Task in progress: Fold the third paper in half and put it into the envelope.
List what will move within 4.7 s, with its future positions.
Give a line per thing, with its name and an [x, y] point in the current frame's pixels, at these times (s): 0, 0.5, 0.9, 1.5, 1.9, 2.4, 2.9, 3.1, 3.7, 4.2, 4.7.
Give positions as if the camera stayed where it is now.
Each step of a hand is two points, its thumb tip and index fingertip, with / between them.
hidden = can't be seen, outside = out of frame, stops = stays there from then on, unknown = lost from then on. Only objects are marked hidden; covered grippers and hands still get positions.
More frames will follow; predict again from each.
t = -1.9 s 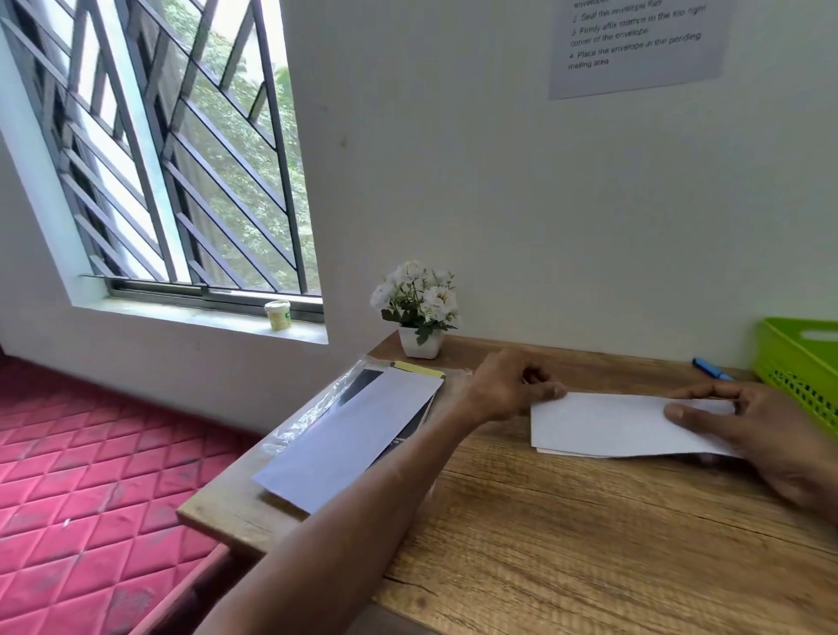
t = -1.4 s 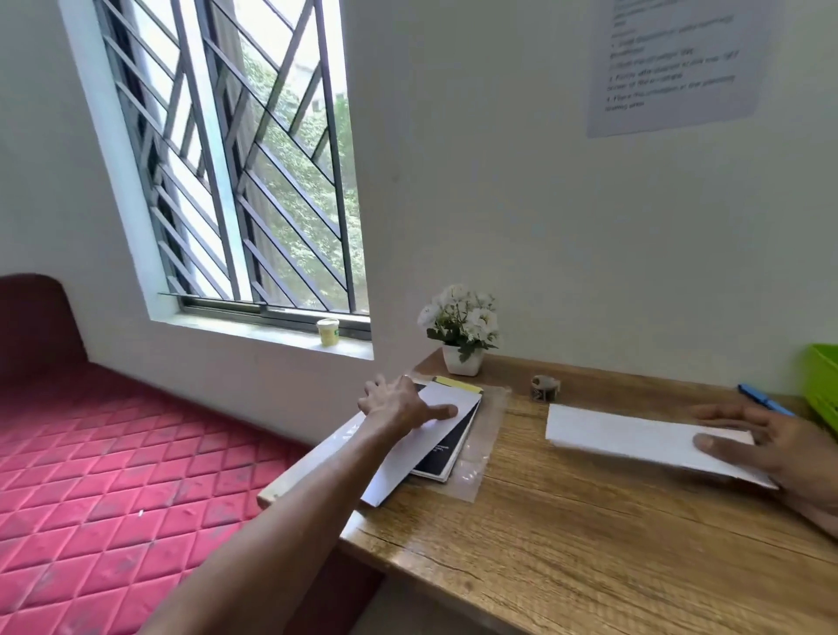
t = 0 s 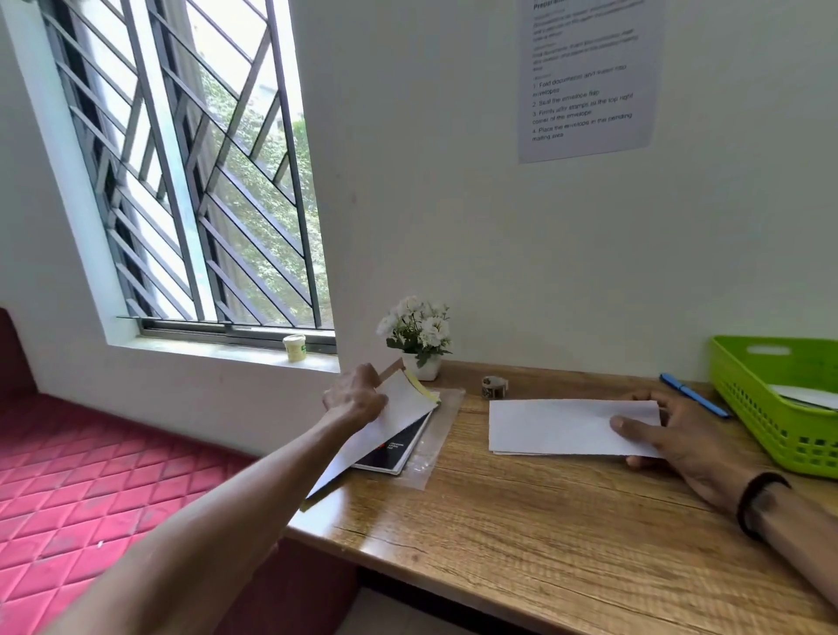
folded white paper: [574, 427] [599, 382] [602, 385] [590, 406] [594, 409] [612, 394] [619, 383] hidden hidden hidden hidden
long white envelope: [376, 427] [435, 416] [442, 415] [445, 414] [479, 430] [512, 440] [556, 470] [590, 492] [627, 530] [635, 522] [573, 472]
left hand: [388, 395]/[376, 383] [449, 367]/[463, 364] [453, 364]/[470, 364] [460, 363]/[474, 363] [510, 379]/[516, 380] [540, 377]/[530, 390] [572, 379]/[569, 391] [583, 389]/[582, 400] [600, 397]/[597, 411] [588, 419]/[597, 407] [518, 330]/[562, 369]
right hand: [608, 423]/[613, 407] [636, 392]/[646, 386] [641, 395]/[648, 388] [622, 405]/[627, 390] [610, 403]/[617, 387] [628, 400]/[628, 394] [613, 391]/[602, 391] [626, 401]/[630, 376] [611, 422]/[611, 415] [623, 414]/[634, 403] [541, 344]/[538, 328]

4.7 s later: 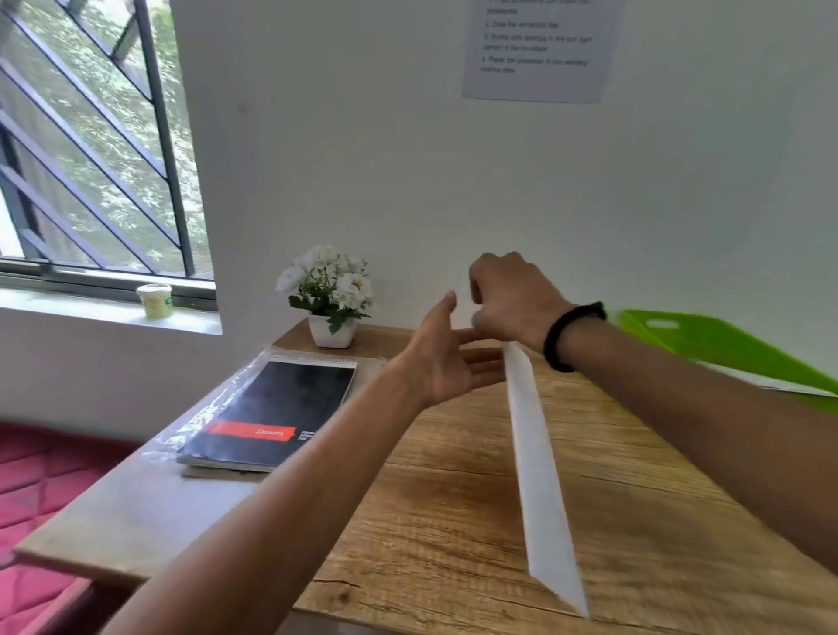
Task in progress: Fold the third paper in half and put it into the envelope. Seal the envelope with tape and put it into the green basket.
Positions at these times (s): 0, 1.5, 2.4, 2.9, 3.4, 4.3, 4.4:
long white envelope: [541, 471] [491, 471] stops
small stamp sticker: hidden [459, 349] [581, 467] [583, 533] [572, 550] stops
left hand: [460, 296]/[503, 341] [433, 369]/[422, 368] [554, 432]/[562, 424] [552, 550]/[564, 496] [553, 552]/[565, 522] [556, 568]/[577, 551] [559, 565]/[577, 550]
right hand: [485, 313]/[481, 294] [461, 356]/[465, 353] [619, 469]/[602, 464] [598, 537]/[583, 530] [596, 548]/[578, 540] [631, 556]/[570, 538] [636, 568]/[570, 540]

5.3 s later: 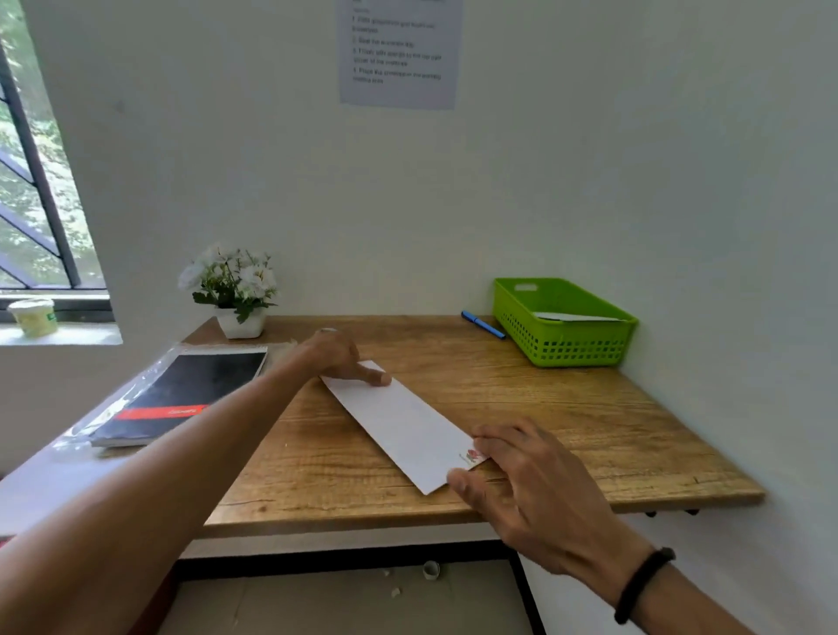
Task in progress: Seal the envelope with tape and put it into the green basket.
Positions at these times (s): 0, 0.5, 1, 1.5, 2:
long white envelope: [403, 423] [503, 358] [584, 280] [599, 325] [599, 325]
small roll of sticker tape: [330, 338] [330, 338] [330, 338] [355, 329] [465, 311]
left hand: [391, 374]/[349, 375] [439, 220]/[434, 202] [464, 326]/[449, 300] [362, 334]/[350, 320] [472, 318]/[461, 299]
right hand: [454, 468]/[468, 436] [470, 254]/[475, 255] [626, 291]/[609, 289] [534, 304]/[515, 289] [480, 316]/[476, 310]

